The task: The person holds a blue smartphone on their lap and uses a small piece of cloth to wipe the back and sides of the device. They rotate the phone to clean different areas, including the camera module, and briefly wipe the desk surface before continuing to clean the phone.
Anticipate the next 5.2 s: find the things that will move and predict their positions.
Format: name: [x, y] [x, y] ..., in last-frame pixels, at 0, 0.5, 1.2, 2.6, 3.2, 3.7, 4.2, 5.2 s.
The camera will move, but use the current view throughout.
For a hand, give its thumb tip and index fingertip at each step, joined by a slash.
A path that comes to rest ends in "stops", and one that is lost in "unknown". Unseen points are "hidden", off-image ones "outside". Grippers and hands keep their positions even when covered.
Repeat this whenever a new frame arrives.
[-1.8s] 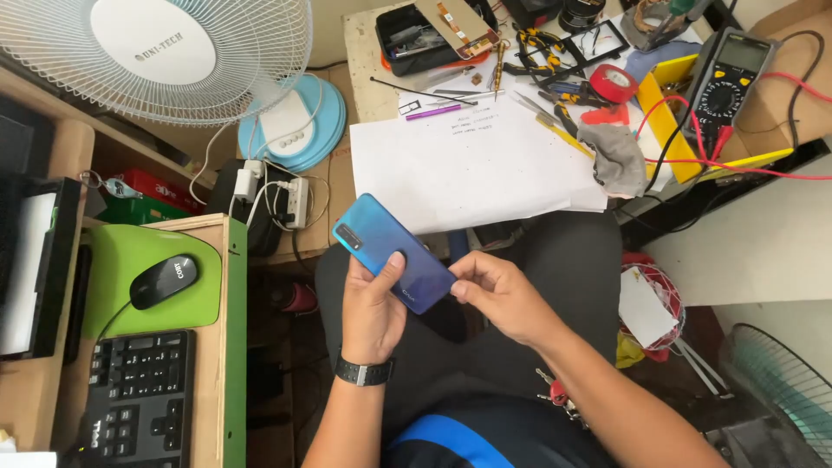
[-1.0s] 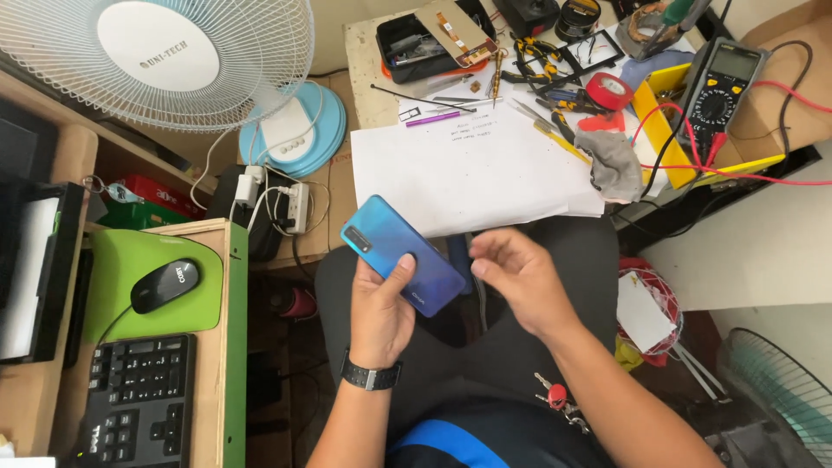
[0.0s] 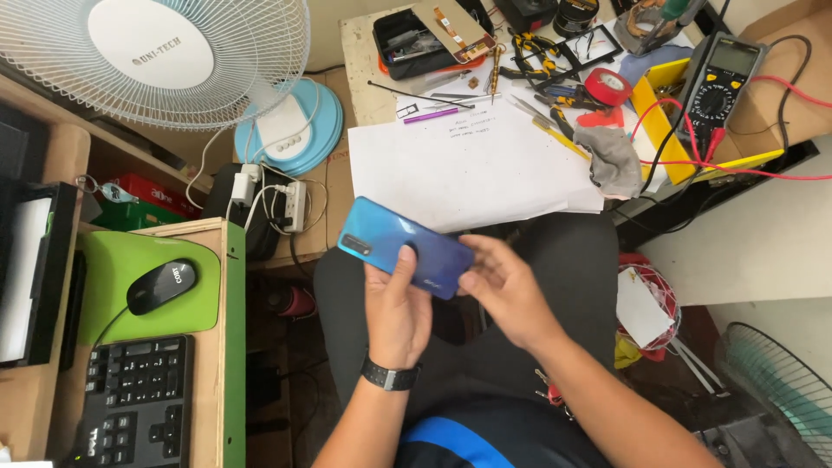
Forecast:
blue smartphone: [406, 247] [453, 306] [461, 301] [474, 310] [458, 302] [446, 310] [448, 308] [461, 310]
left hand: [405, 243]/[387, 220] [431, 307]/[454, 274] [458, 283]/[463, 282] [472, 302]/[478, 299] [456, 287]/[459, 281] [440, 280]/[450, 270] [451, 284]/[450, 278] [464, 288]/[460, 277]
right hand: [459, 275]/[462, 239] [485, 276]/[468, 255] [466, 263]/[481, 279] [453, 269]/[487, 289] [460, 265]/[463, 264] [493, 232]/[480, 233] [470, 274]/[464, 275] [480, 231]/[473, 247]

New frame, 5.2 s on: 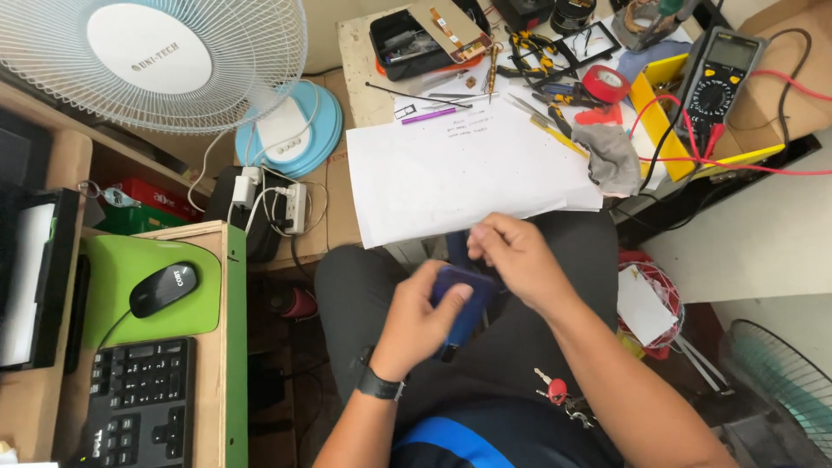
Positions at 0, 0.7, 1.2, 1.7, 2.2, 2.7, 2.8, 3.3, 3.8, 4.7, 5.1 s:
blue smartphone: [460, 308] [453, 304] [457, 304] [447, 307] [432, 304] [437, 310] [440, 310] [420, 297] [414, 285] [412, 286] [445, 304]
left hand: [463, 287]/[459, 275] [452, 267]/[443, 263] [455, 268]/[444, 266] [455, 272]/[442, 269] [442, 281]/[431, 274] [447, 293]/[435, 284] [450, 294]/[439, 285] [411, 253]/[405, 251] [407, 249]/[385, 249] [407, 252]/[384, 249] [456, 271]/[429, 261]
right hand: [478, 229]/[471, 246] [464, 253]/[459, 247] [465, 242]/[457, 236] [462, 244]/[460, 255] [462, 258]/[458, 242] [453, 276]/[453, 279] [453, 272]/[450, 277] [474, 241]/[484, 278] [451, 290]/[444, 284] [440, 284]/[435, 287] [471, 224]/[464, 231]

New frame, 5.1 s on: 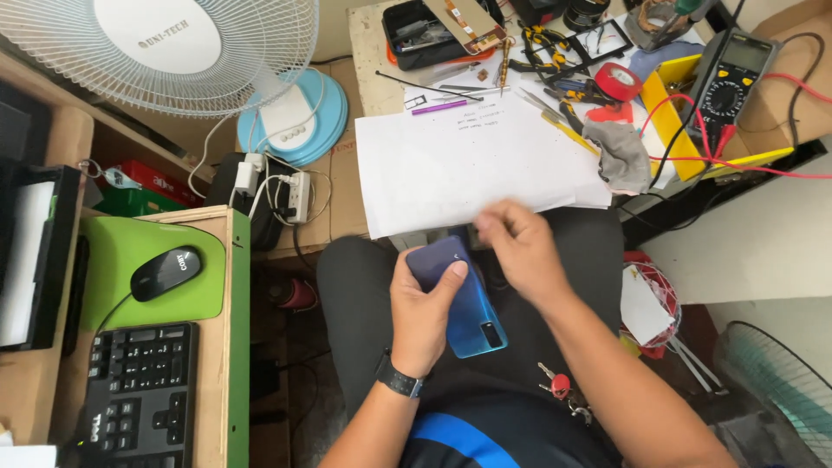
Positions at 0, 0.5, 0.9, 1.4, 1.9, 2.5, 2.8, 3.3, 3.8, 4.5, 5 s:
blue smartphone: [456, 296] [448, 288] [443, 286] [454, 293] [462, 298] [462, 307] [453, 300] [455, 302] [460, 305] [455, 312] [436, 293]
left hand: [468, 263]/[441, 253] [441, 254]/[425, 250] [434, 250]/[421, 250] [449, 255]/[436, 252] [460, 263]/[445, 257] [467, 270]/[455, 261] [453, 261]/[441, 254] [465, 268]/[454, 258] [470, 271]/[458, 260] [472, 286]/[461, 272] [435, 259]/[425, 247]
right hand: [483, 218]/[477, 224] [462, 258]/[460, 253] [457, 264]/[449, 253] [482, 238]/[481, 224] [468, 242]/[465, 245] [492, 213]/[495, 249] [465, 262]/[456, 235] [490, 215]/[491, 252] [473, 243]/[470, 249] [481, 232]/[497, 262] [490, 243]/[481, 259]

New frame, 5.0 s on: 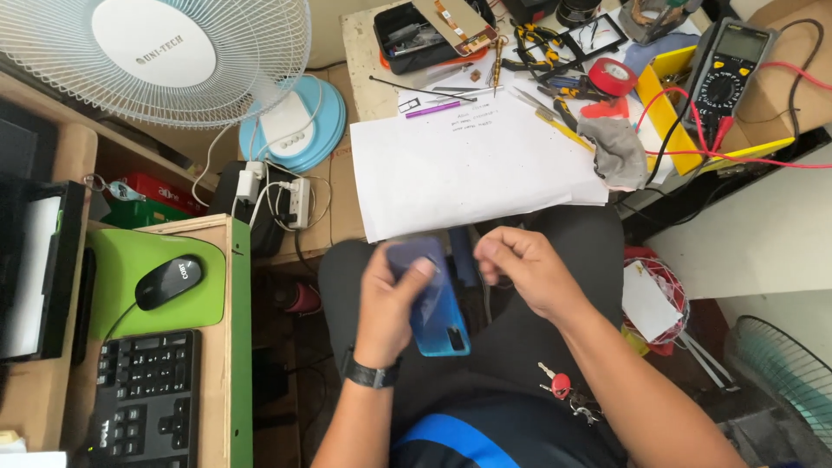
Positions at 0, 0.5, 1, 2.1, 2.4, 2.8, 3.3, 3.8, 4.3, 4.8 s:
blue smartphone: [430, 295] [411, 267] [414, 262] [401, 261] [392, 256] [391, 254] [380, 253] [397, 250] [405, 255] [414, 255]
left hand: [428, 261]/[418, 249] [395, 239]/[378, 230] [435, 255]/[410, 237] [426, 253]/[402, 236] [411, 248]/[387, 233] [410, 246]/[387, 231] [386, 236]/[369, 224] [416, 241]/[392, 225] [424, 246]/[403, 230] [436, 246]/[412, 232]
right hand: [484, 243]/[475, 259] [464, 283]/[451, 270] [462, 279]/[454, 271] [471, 249]/[469, 234] [449, 284]/[439, 281] [445, 280]/[439, 286] [476, 253]/[484, 297] [444, 298]/[448, 286] [452, 304]/[452, 301] [438, 318]/[460, 300]

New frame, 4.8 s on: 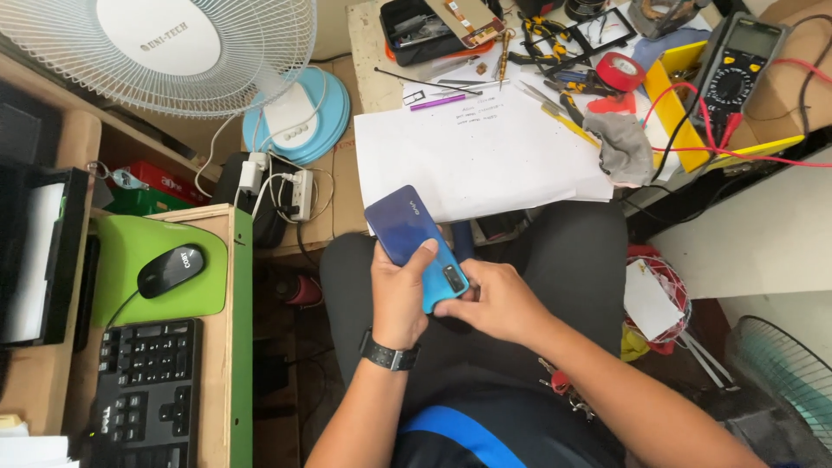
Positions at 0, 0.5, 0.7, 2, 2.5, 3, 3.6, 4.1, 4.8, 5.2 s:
left hand: [440, 240]/[416, 226] [434, 236]/[411, 223] [429, 236]/[406, 223] [419, 231]/[401, 216] [426, 231]/[403, 219] [430, 238]/[414, 225] [415, 234]/[402, 220] [419, 231]/[398, 223] [419, 234]/[399, 221] [404, 231]/[408, 204]
right hand: [440, 313]/[463, 295] [432, 315]/[456, 286] [441, 301]/[460, 289] [466, 261]/[466, 260] [471, 253]/[464, 259] [490, 234]/[478, 274] [465, 271]/[455, 259] [466, 266]/[462, 262] [469, 267]/[475, 245] [460, 288]/[453, 251]

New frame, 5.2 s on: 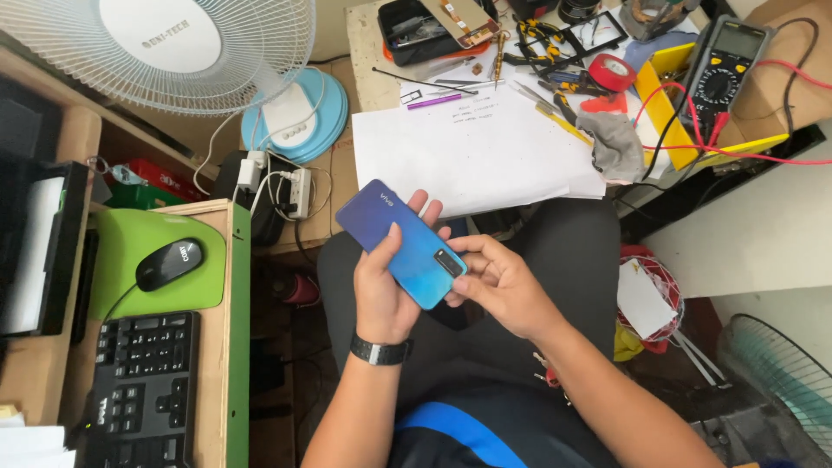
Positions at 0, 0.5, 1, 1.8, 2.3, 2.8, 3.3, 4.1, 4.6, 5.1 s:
blue smartphone: [402, 244] [406, 248] [413, 239] [436, 220] [427, 219] [418, 221] [419, 221] [405, 225] [401, 217] [409, 226]
left hand: [400, 223]/[403, 198] [404, 229]/[414, 214] [413, 225]/[419, 206] [424, 199]/[445, 190] [414, 200]/[439, 189] [390, 211]/[432, 191] [399, 216]/[431, 191] [371, 210]/[407, 184] [369, 197]/[413, 178] [384, 200]/[428, 198]
right hand: [455, 280]/[448, 245] [427, 319]/[444, 246] [426, 285]/[448, 236] [445, 255]/[473, 215] [440, 268]/[455, 210] [433, 274]/[446, 212] [434, 280]/[441, 208] [518, 221]/[504, 249] [443, 312]/[433, 301] [427, 323]/[416, 307]

